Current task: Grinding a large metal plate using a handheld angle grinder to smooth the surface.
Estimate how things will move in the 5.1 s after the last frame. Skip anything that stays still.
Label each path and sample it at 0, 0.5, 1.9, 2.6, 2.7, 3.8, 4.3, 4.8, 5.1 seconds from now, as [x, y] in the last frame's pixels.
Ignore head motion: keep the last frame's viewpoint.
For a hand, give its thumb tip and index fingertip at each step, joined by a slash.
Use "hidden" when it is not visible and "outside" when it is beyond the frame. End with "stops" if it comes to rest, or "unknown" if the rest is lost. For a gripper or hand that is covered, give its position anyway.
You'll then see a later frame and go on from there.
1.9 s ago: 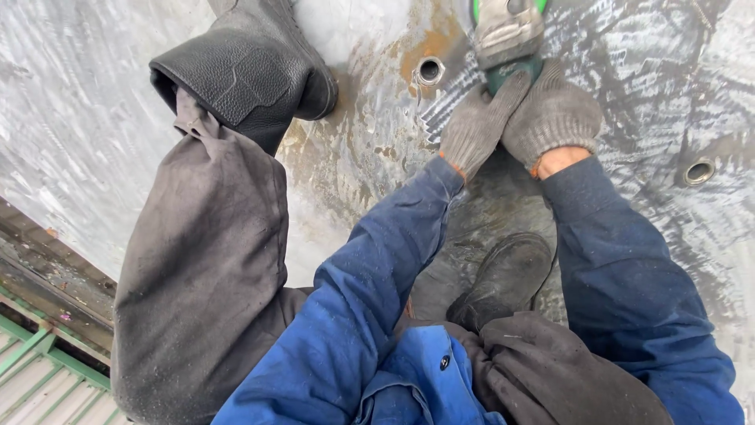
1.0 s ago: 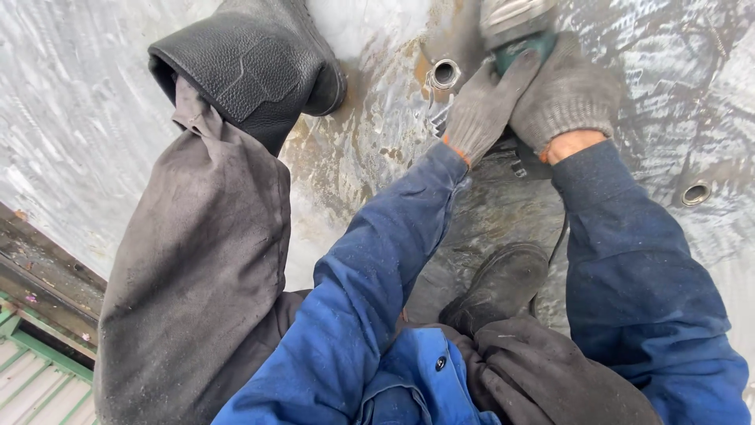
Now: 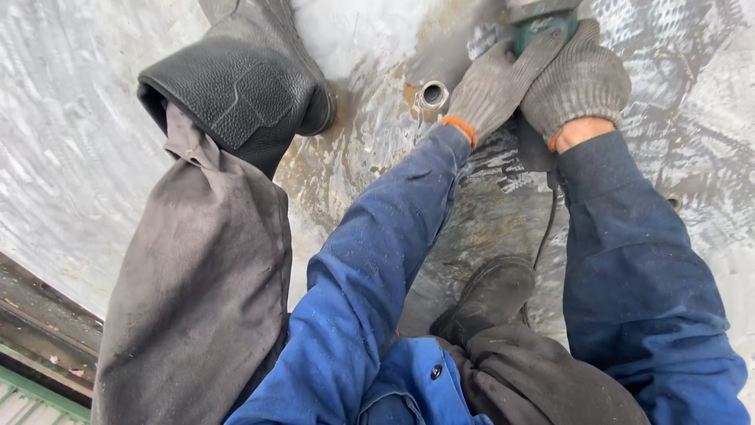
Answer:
green angle grinder: [543, 20] [522, 8] [487, 53] [450, 27] [438, 32] outside [383, 34] [345, 79] outside
left hand: [545, 59]/[527, 59] [510, 57]/[504, 50] [490, 81]/[476, 90] [470, 45]/[459, 70] [466, 35]/[457, 60] outside/[459, 1] [400, 59]/[399, 56] [385, 140]/[412, 137] [394, 145]/[409, 131]
right hand: [522, 50]/[569, 41] [504, 61]/[529, 56] [489, 102]/[520, 75] [458, 50]/[498, 26] [456, 50]/[491, 28] [473, 12]/outside [397, 57]/[428, 36] [356, 120]/[397, 63] [402, 65]/[455, 11]

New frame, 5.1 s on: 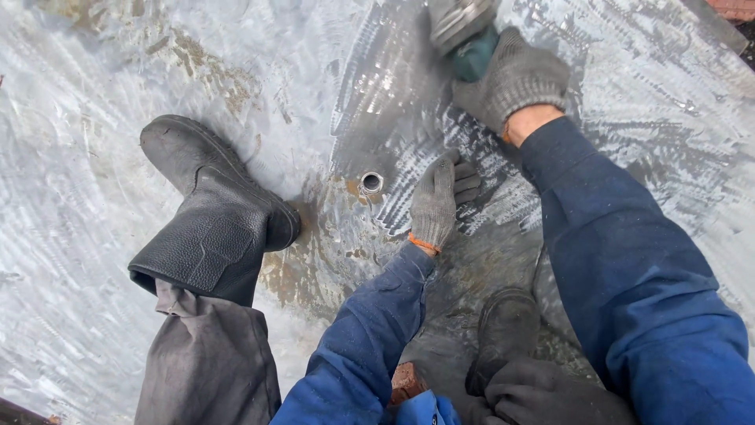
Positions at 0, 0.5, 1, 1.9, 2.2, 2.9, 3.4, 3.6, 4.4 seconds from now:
green angle grinder: [467, 39] [542, 27] [463, 160] [456, 169] [449, 166] [464, 173] [477, 180] [482, 185] [473, 182]
left hand: [443, 160]/[455, 152] [432, 181]/[437, 167] [463, 191]/[476, 196] [467, 178]/[458, 191] [465, 174]/[454, 183] [489, 176]/[456, 181] [501, 185]/[467, 186] [510, 187]/[477, 187] [488, 204]/[472, 203]
right hand: [454, 95]/[500, 55] [514, 80]/[562, 55] [470, 193]/[496, 169] [486, 220]/[489, 191] [486, 214]/[486, 198] [484, 219]/[480, 202] [503, 228]/[487, 209] [508, 234]/[492, 219] [485, 242]/[488, 225]

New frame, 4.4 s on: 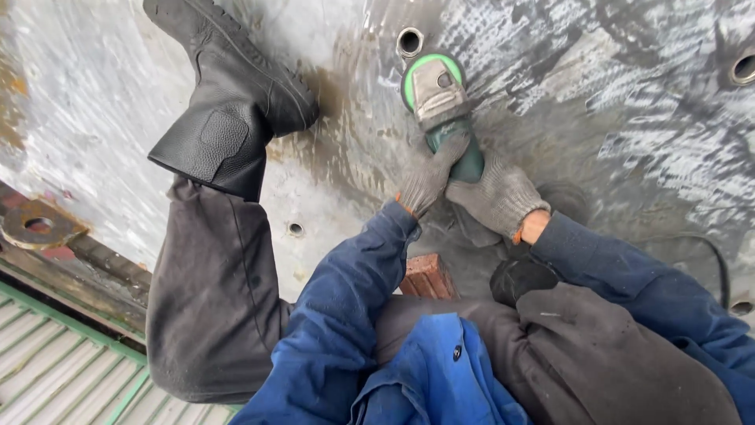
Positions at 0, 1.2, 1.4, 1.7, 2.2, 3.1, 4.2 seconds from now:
green angle grinder: [446, 119] [439, 112] [420, 110] [436, 127] [462, 72] [463, 54] outside
left hand: [461, 148]/[452, 146] [445, 131]/[448, 131] [432, 128]/[444, 131] [445, 145]/[451, 135] [468, 94]/[477, 94] [467, 76]/[471, 75] [431, 26]/[428, 14]
right hand: [449, 194]/[465, 173] [413, 184]/[460, 148] [412, 178]/[460, 143] [421, 190]/[473, 146] [444, 144]/[499, 116] [442, 119]/[497, 100] [412, 73]/[456, 55]

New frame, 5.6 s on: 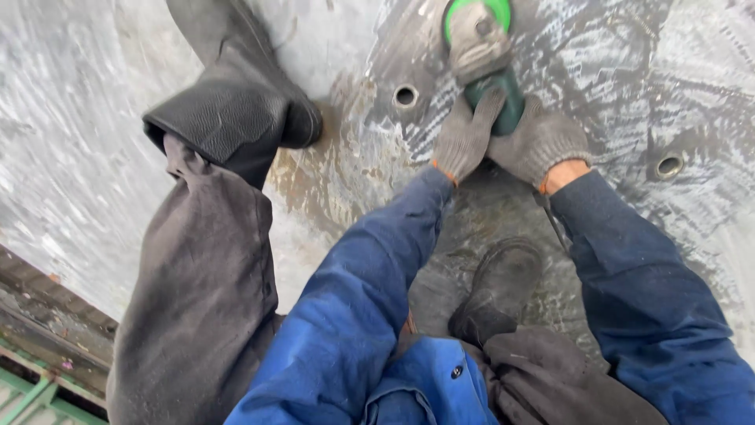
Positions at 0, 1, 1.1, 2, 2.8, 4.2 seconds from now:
green angle grinder: [486, 73] [546, 139] [556, 132] [476, 174] [461, 144] [463, 110]
left hand: [497, 98]/[479, 93] [342, 34]/[326, 23] unknown
right hand: [481, 148]/[524, 113] [512, 194]/[548, 181] [515, 190]/[550, 177] [473, 229]/[504, 201] [470, 202]/[501, 177] [468, 160]/[508, 135]

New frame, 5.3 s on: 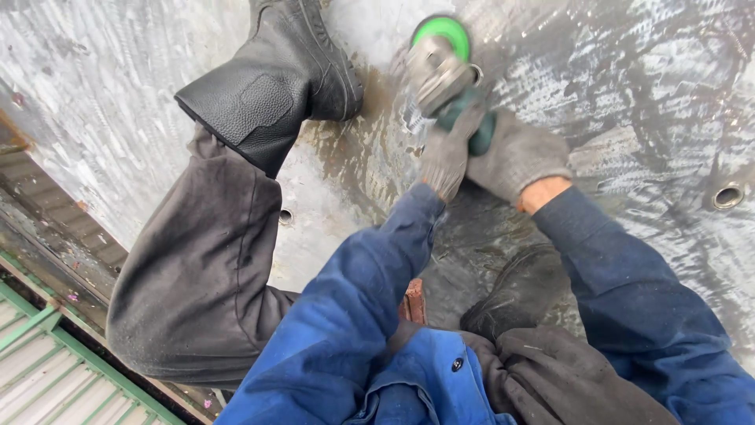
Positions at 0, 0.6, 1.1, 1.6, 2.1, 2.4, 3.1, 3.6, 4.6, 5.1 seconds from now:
green angle grinder: [452, 97] [416, 125] [423, 115] [417, 109] [416, 103] [443, 76] [521, 148] [512, 160] [400, 170] [440, 152]
left hand: [480, 110]/[471, 120] [448, 133]/[450, 137] [451, 128]/[452, 124] [445, 119]/[442, 129] [442, 115]/[436, 114] [459, 95]/[442, 103] [533, 182]/[519, 172] [530, 191]/[515, 190] [436, 177]/[422, 174] [468, 169]/[451, 165]
right hand: [458, 149]/[507, 122] [439, 176]/[477, 145] [442, 170]/[484, 132] [433, 165]/[464, 137] [433, 160]/[469, 133] [442, 150]/[475, 141] [490, 215]/[540, 189] [485, 221]/[535, 190] [429, 219]/[453, 197] [444, 210]/[482, 182]

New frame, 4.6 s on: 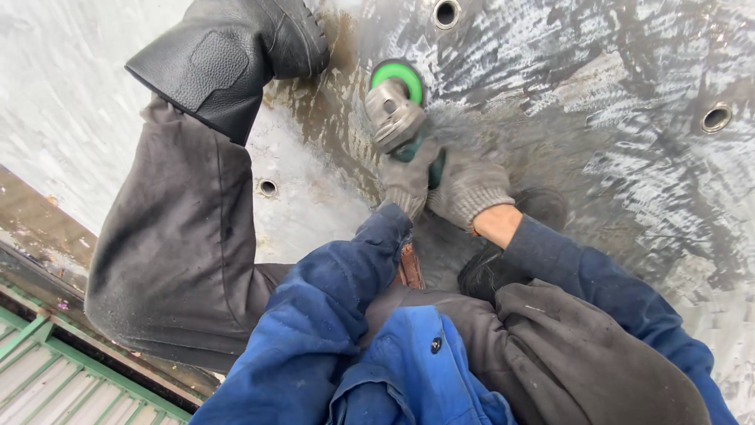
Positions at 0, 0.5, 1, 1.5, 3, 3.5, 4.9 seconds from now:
green angle grinder: [402, 136] [446, 115] [460, 105] [505, 98] [579, 55] [463, 100] [531, 51]
left hand: [441, 142]/[425, 141] [476, 132]/[456, 131] [482, 134]/[453, 123] [523, 124]/[495, 113] [603, 87]/[556, 98] [494, 114]/[470, 114] [565, 73]/[531, 77]
right hand: [433, 187]/[458, 164] [449, 177]/[489, 148] [439, 187]/[456, 161] [471, 174]/[485, 158] [538, 165]/[564, 141] [502, 186]/[523, 134] [532, 153]/[551, 120]

